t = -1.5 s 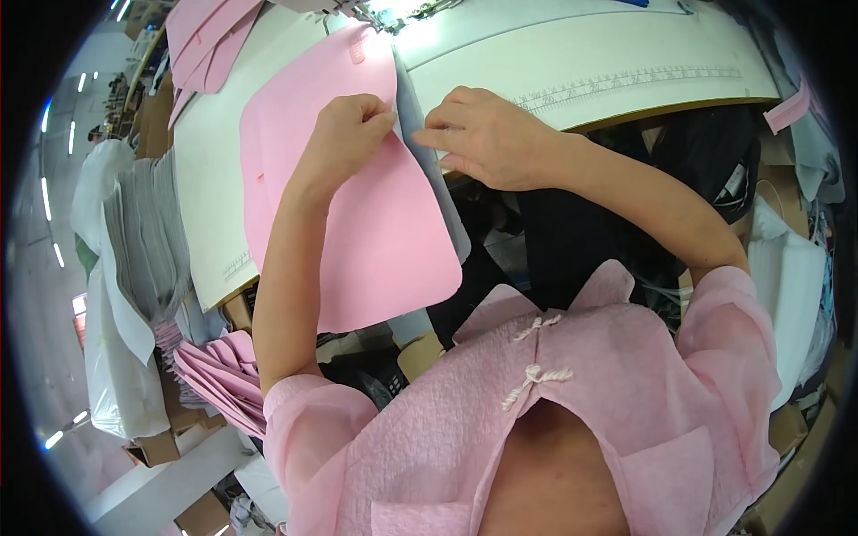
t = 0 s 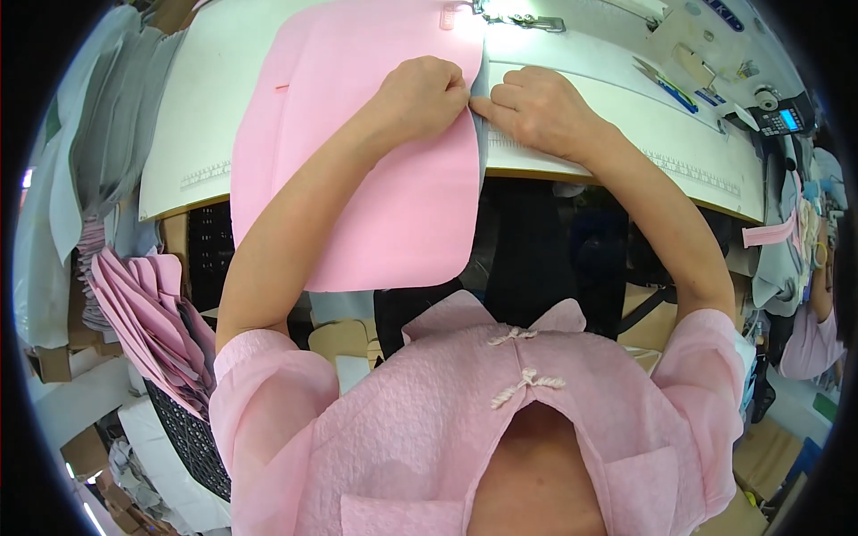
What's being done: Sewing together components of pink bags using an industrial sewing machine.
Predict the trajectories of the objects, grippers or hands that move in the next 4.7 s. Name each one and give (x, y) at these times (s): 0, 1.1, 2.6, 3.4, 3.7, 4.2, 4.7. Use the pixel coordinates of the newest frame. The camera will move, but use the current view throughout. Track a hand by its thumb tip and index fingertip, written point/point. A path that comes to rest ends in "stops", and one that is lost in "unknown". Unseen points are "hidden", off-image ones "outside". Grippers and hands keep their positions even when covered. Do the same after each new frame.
pink bag panel with gray lining: (359, 147) (369, 134) (369, 133) (369, 90) (382, 86) (376, 98) (379, 96)
left hand: (462, 89)/(446, 97) (258, 80)/(247, 72) (445, 98)/(450, 66) (464, 57)/(466, 44) (479, 207)/(477, 155) (445, 173)/(454, 158) (446, 164)/(451, 154)
right hand: (500, 110)/(479, 99) (498, 117)/(489, 105) (483, 109)/(479, 103) (483, 51)/(481, 45) (482, 43)/(486, 40) (515, 155)/(514, 148) (502, 171)/(497, 161)

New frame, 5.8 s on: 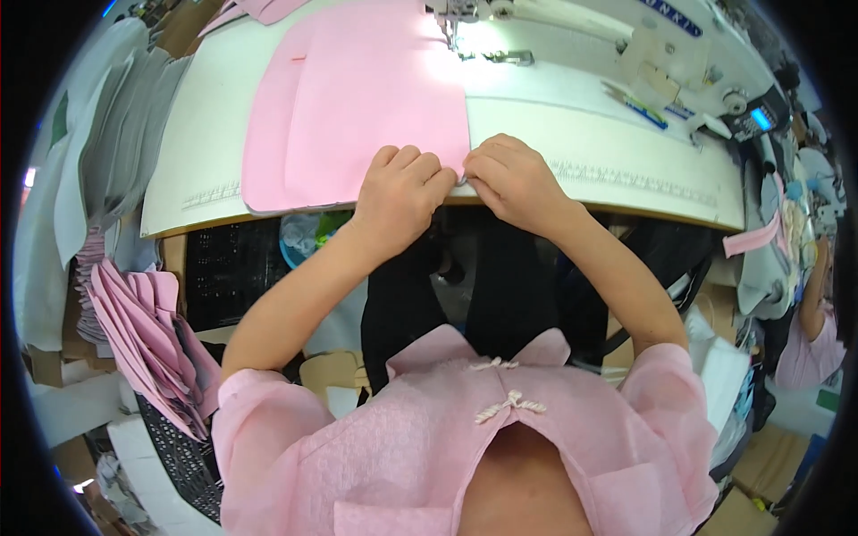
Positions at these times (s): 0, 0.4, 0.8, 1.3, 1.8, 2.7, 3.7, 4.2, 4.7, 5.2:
pink bag panel with gray lining: (359, 100) (337, 47) (331, 22) (339, 24) (359, 32) (363, 20) (353, 9) (328, 29) (312, 16) (304, 27)
white foam padding sheet: (708, 355) (708, 355) (708, 355) (696, 400) (753, 214) (314, 232) (373, 202) (400, 188) hidden hidden
left hand: (434, 184)/(440, 176) (418, 102)/(422, 97) (379, 68)/(390, 59) (310, 78)/(327, 47) (327, 74)/(338, 48) (328, 56)/(331, 28) (282, 47)/(286, 39) (285, 91)/(275, 65) (296, 77)/(300, 45) (309, 115)/(315, 80)
right hand: (477, 175)/(474, 171) (446, 96)/(446, 89) (422, 81)/(428, 85) (690, 392)/(697, 396) unknown

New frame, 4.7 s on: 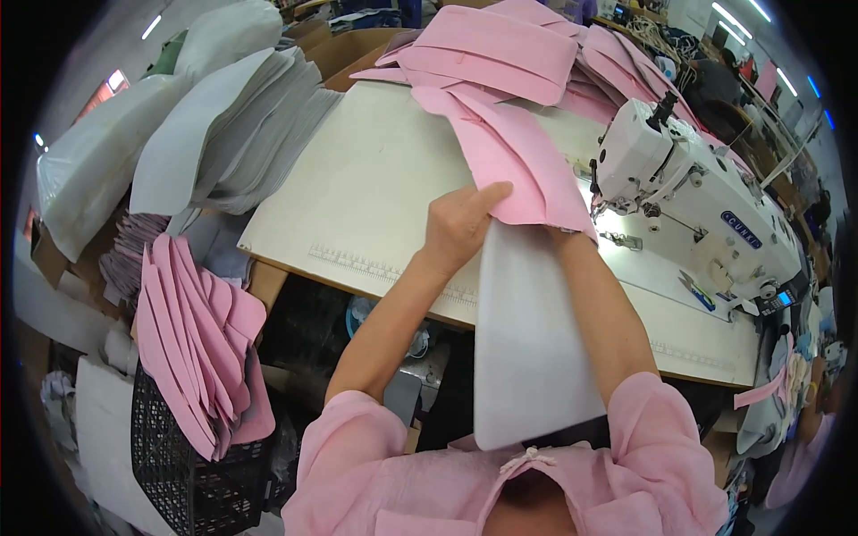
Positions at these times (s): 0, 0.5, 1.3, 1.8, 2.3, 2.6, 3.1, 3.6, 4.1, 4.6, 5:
pink bag panel with gray lining: (520, 158) (503, 160) (499, 172) (506, 183) (509, 173) (513, 184) (512, 178) (521, 182) (516, 176) (505, 182) (485, 192)
left hand: (483, 203)/(505, 181) (480, 240)/(504, 218) (479, 263)/(503, 236) (464, 214)/(483, 195) (444, 204)/(460, 188) (437, 204)/(444, 192) (428, 201)/(432, 180) (543, 226)/(569, 230) (544, 233)/(567, 237) (557, 230)/(574, 226) (556, 232)/(567, 227)

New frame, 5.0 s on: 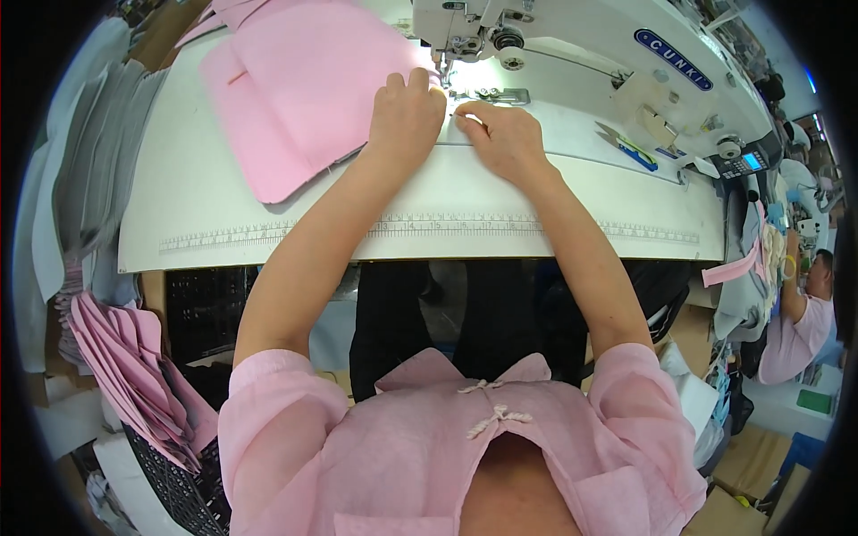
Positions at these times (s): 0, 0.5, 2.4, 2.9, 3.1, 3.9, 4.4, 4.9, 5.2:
pink bag panel with gray lining: (311, 96) (294, 104) (325, 168) (314, 180) (322, 166) (338, 161) (327, 167) (318, 154) (319, 120)
left hand: (415, 110)/(428, 99) (420, 112)/(427, 104) (416, 137)/(422, 105) (441, 152)/(433, 128) (444, 134)/(437, 112) (420, 160)/(436, 154) (424, 169)/(440, 156) (445, 164)/(445, 148) (444, 118)/(439, 110)
right hand: (462, 120)/(461, 114) (464, 119)/(461, 114) (417, 203)/(421, 157) (460, 194)/(455, 155) (462, 165)/(456, 133) (449, 201)/(450, 155) (462, 177)/(456, 146) (460, 205)/(456, 162) (460, 143)/(455, 123)

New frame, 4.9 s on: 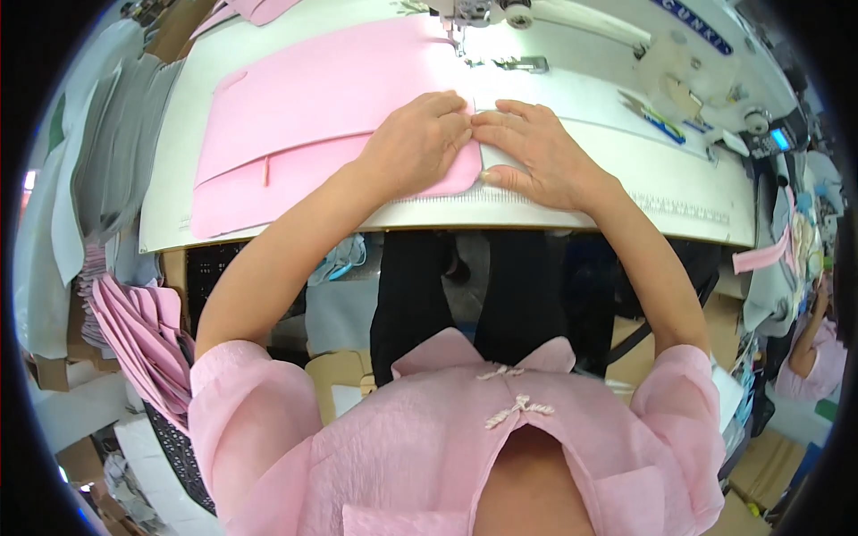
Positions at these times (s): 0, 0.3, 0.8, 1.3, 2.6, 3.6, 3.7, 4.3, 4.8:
pink bag panel with gray lining: (335, 123) (337, 91) (348, 91) (349, 99) (323, 86) (312, 170) (314, 173) outside (265, 5)
pink bag panel with gray lining: hidden hidden hidden hidden hidden (147, 382) (147, 382) (154, 397) (126, 344)
left hand: (465, 130)/(465, 115) (464, 86)/(459, 79) (440, 124)/(460, 103) (439, 129)/(463, 112) (448, 68)/(453, 64) (258, 138)/(233, 153) (253, 151)/(237, 167) (134, 362)/(133, 376) (134, 332)/(146, 333)
right hand: (482, 172)/(477, 130) (481, 111)/(475, 91) (478, 145)/(477, 102) (473, 134)/(482, 92) (469, 100)/(473, 85) (414, 186)/(391, 195) (383, 179)/(370, 184) outside (316, 110)/(315, 121)

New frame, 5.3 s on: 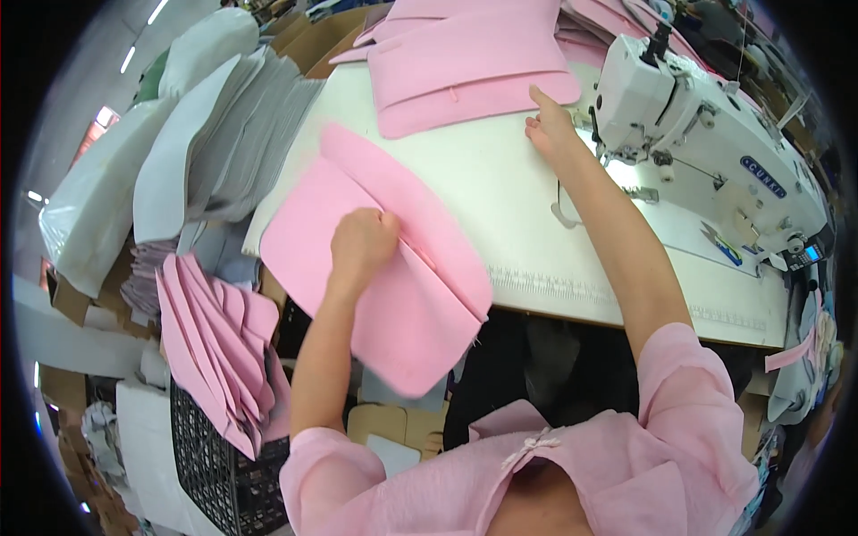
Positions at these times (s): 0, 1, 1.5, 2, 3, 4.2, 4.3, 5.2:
pink bag panel with gray lining: (469, 67) outside hidden hidden hidden hidden hidden hidden
pink bag panel with gray lining: (378, 261) (388, 245) (426, 245) (456, 244) (479, 251) (472, 241) (476, 242) (491, 244)
left hand: (386, 214)/(382, 231) (417, 218)/(410, 234) (447, 179)/(437, 174) (544, 220)/(533, 201) (543, 205)/(530, 207) (547, 209)/(531, 208) (547, 210)/(534, 209) (539, 224)/(547, 219)
right hand: (525, 83)/(533, 100) outside (540, 209)/(522, 213) (559, 201)/(552, 202) (558, 273)/(560, 239) (519, 312)/(520, 309) (516, 314)/(520, 310) (540, 320)/(523, 315)

